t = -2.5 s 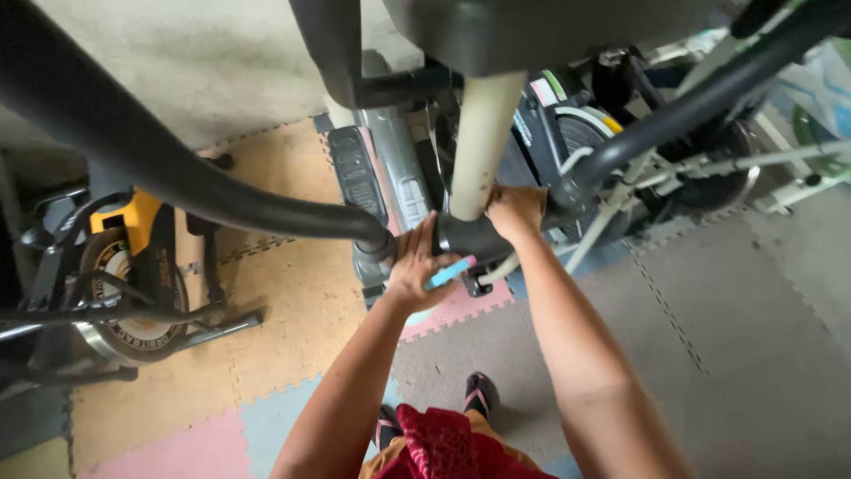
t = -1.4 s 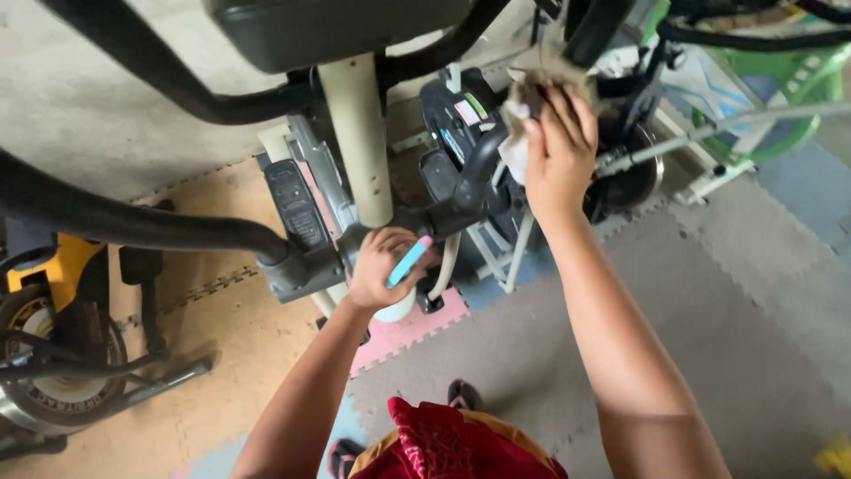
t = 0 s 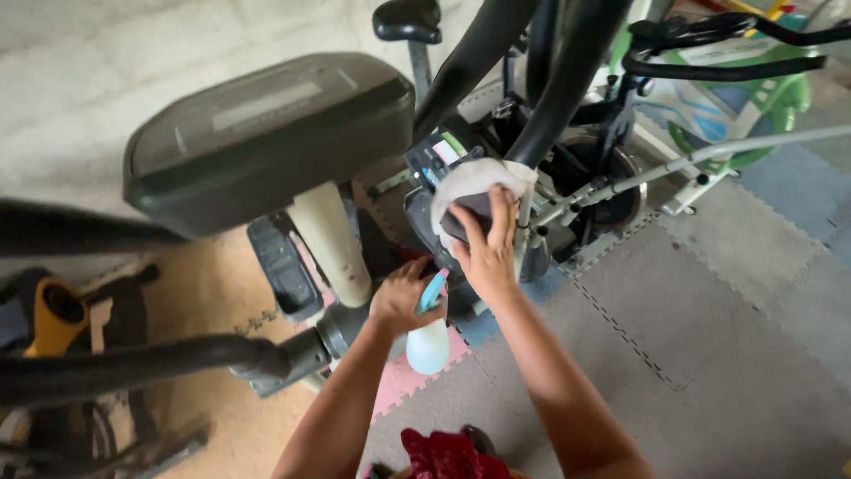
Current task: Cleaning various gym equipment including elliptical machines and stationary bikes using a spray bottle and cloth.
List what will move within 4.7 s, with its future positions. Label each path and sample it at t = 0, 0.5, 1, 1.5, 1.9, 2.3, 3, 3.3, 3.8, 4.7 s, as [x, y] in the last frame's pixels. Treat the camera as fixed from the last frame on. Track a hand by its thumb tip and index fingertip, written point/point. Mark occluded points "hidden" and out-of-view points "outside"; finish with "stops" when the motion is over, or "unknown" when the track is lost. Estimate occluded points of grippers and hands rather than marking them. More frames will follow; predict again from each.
white spray bottle with blue and pink nozzle: [428, 326] [424, 330] [426, 329] [424, 328] [424, 326] [428, 329] [426, 336] [425, 322] [424, 356] outside
white and dark gray cleaning cloth: [479, 200] [588, 21] [543, 140] [484, 207] [459, 233] [480, 253] [461, 272] [467, 310] [480, 354] [385, 421]
left hand: [442, 311]/[442, 277] [436, 317]/[439, 287] [442, 315]/[444, 282] [439, 317]/[441, 286] [440, 316]/[441, 280] [447, 321]/[444, 279] [443, 324]/[442, 291] [437, 309]/[440, 277] [446, 344]/[441, 329] outside
right hand: [451, 240]/[451, 212] [559, 46]/outside [523, 131]/[548, 120] [473, 203]/[483, 194] [441, 249]/[456, 228] [471, 264]/[467, 261] [472, 253]/[457, 255] [477, 309]/[472, 295] [494, 334]/[471, 330] [386, 395]/[374, 406]

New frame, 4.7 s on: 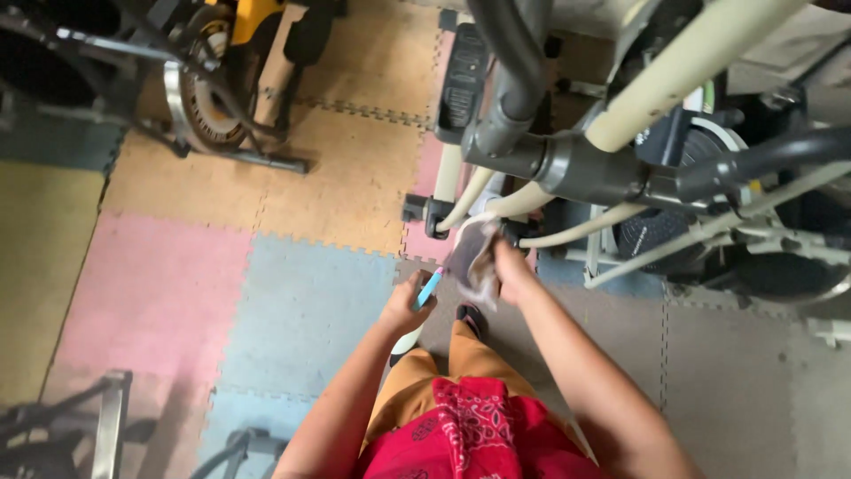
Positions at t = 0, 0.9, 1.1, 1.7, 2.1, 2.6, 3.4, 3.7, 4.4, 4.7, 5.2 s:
white spray bottle with blue and pink nozzle: [416, 311] [480, 313] [482, 316] [488, 318] [488, 333] [481, 325] [487, 324] [481, 314] [470, 322] [474, 303] [508, 277]
white and dark gray cleaning cloth: [475, 258] [529, 224] [534, 226] [501, 196] [527, 193] [514, 211] [514, 205] [504, 243] [501, 291] [507, 279] [550, 246]
left hand: [433, 300]/[430, 279] [498, 309]/[491, 284] [503, 308]/[492, 286] [506, 310]/[494, 287] [503, 318]/[491, 303] [497, 312]/[482, 296] [502, 312]/[485, 293] [502, 301]/[486, 284] [495, 331]/[486, 290] [489, 314]/[489, 280] [522, 281]/[522, 261]
right hand: [491, 239]/[474, 240] [553, 206]/[514, 229] [544, 207]/[529, 201] [507, 221]/[487, 217] [505, 204]/[494, 191] [504, 222]/[499, 213] [500, 221]/[493, 210] [498, 243]/[492, 226] [490, 292]/[493, 272] [495, 286]/[504, 250] [545, 252]/[534, 235]

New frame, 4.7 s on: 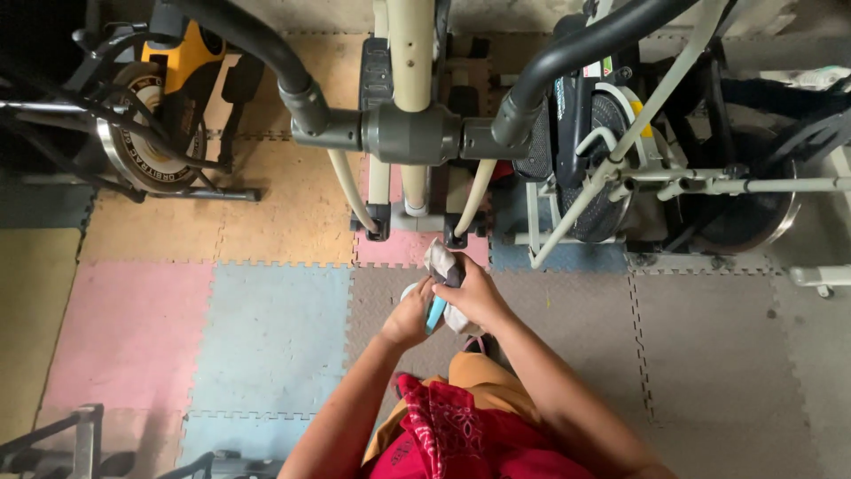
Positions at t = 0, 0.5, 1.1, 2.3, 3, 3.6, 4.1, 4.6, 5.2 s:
white spray bottle with blue and pink nozzle: [427, 307] [456, 277] [477, 139] [490, 192] [500, 199] [491, 207] [485, 207] [447, 163] [451, 101]
white and dark gray cleaning cloth: [449, 278] [494, 243] [533, 212] [493, 169] [496, 188] [497, 192] [527, 161] [497, 195] [513, 144]
left hand: [443, 318]/[439, 282] [470, 280]/[470, 261] [484, 144]/[506, 118] [502, 195]/[510, 175] [504, 205]/[512, 194] [491, 212]/[502, 200] [489, 212]/[500, 191] [456, 166]/[477, 150] [463, 97]/[479, 73]
right hand: [437, 285]/[446, 250] [487, 249]/[480, 233] [544, 204]/[539, 191] [505, 155]/[499, 152] [500, 179]/[495, 178] [504, 185]/[496, 180] [540, 148]/[527, 146] [528, 196]/[517, 175] [535, 140]/[529, 134]

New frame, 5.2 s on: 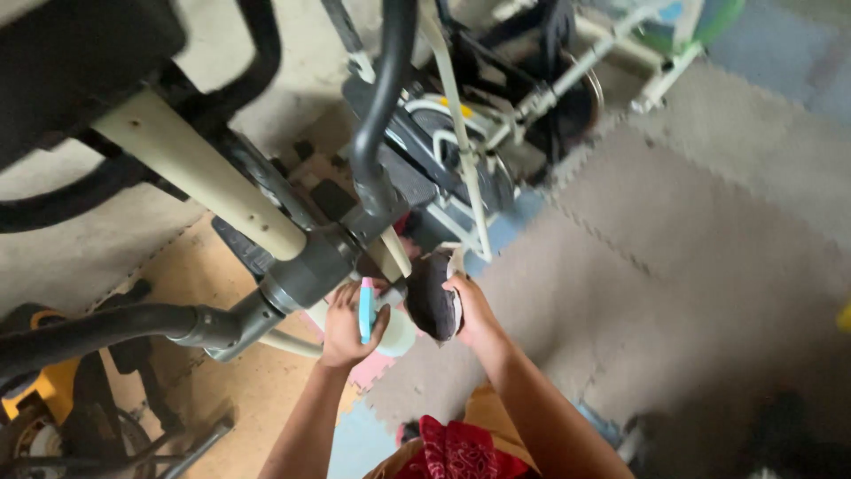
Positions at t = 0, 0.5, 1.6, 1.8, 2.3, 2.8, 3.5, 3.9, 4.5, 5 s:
white spray bottle with blue and pink nozzle: [380, 323] [367, 248] [366, 254] [366, 255] [364, 261] [370, 260] [363, 264] [368, 265] [363, 274] [359, 291]
white and dark gray cleaning cloth: [435, 293] outside outside [396, 21] [359, 140] outside outside [377, 114] [360, 140] [364, 225]
left hand: [386, 312]/[382, 288] [366, 228]/[357, 207] [369, 240]/[359, 206] [370, 242]/[359, 207] [371, 248]/[363, 212] [377, 250]/[371, 213] [373, 254]/[368, 215] [380, 255]/[372, 214] [373, 263]/[368, 225] [373, 267]/[363, 211]
right hand: [448, 280]/[438, 275] outside outside [352, 87]/[348, 44] [362, 154]/[351, 137] outside outside [357, 97]/[391, 90] [347, 154]/[373, 122] [354, 251]/[344, 223]

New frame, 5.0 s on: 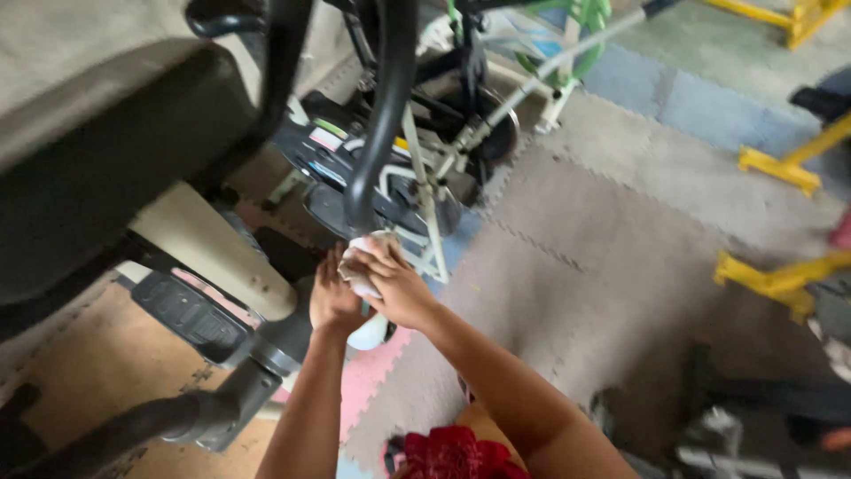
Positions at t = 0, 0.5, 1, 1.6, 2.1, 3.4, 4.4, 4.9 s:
white spray bottle with blue and pink nozzle: [368, 329] [410, 352] [451, 346] [513, 292] [504, 257] [420, 112] [392, 70] [399, 72]
white and dark gray cleaning cloth: [368, 262] [438, 351] [464, 311] [532, 248] [526, 235] [390, 45] outside outside
left hand: [377, 302]/[355, 250] [412, 358]/[410, 320] [448, 347]/[447, 314] [520, 282]/[509, 258] [514, 252]/[507, 227] [425, 105]/[411, 88] [392, 72]/[370, 41] [396, 70]/[379, 43]
right hand: [362, 290]/[348, 264] [432, 331]/[427, 327] [450, 315]/[461, 306] [525, 258]/[526, 245] [531, 224]/[525, 221] [397, 38]/[384, 38] outside outside

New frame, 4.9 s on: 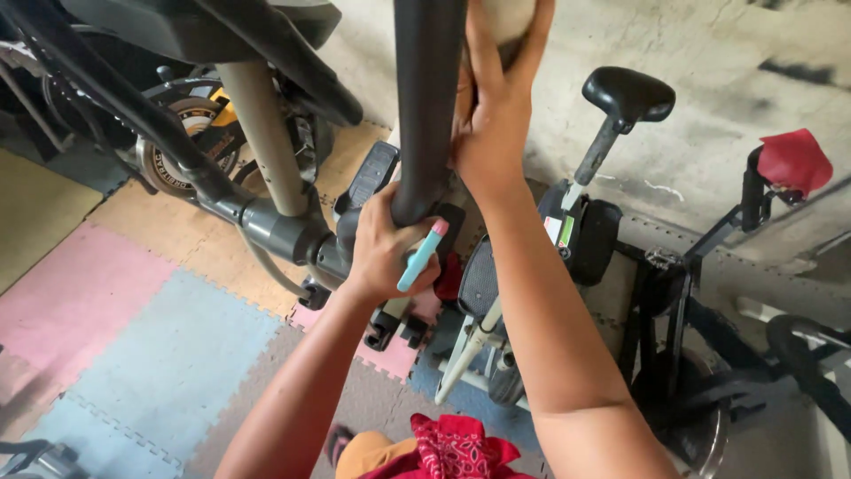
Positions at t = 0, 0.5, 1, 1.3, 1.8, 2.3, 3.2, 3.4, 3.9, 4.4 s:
white spray bottle with blue and pink nozzle: [418, 263] [411, 263] [407, 262] [411, 260] [424, 250] [430, 255] [437, 261] [430, 259] [435, 365] [402, 407]
white and dark gray cleaning cloth: [503, 29] [491, 207] [470, 192] [492, 204] [500, 290] [489, 340] [495, 335] [494, 358] [472, 379] [437, 352]
left hand: [430, 260]/[438, 224] [418, 273]/[425, 230] [416, 273]/[421, 230] [419, 262]/[421, 223] [433, 246]/[428, 209] [439, 248]/[434, 213] [443, 251]/[441, 217] [435, 253]/[431, 219] [445, 355]/[434, 328] [408, 409]/[411, 384]
right hand: [471, 58]/[470, 14] [477, 207]/[515, 174] [453, 194]/[490, 138] [460, 202]/[492, 180] [497, 261]/[512, 258] [488, 309]/[506, 297] [492, 312]/[511, 301] [491, 337]/[507, 324] [486, 363]/[476, 361] [450, 340]/[445, 330]

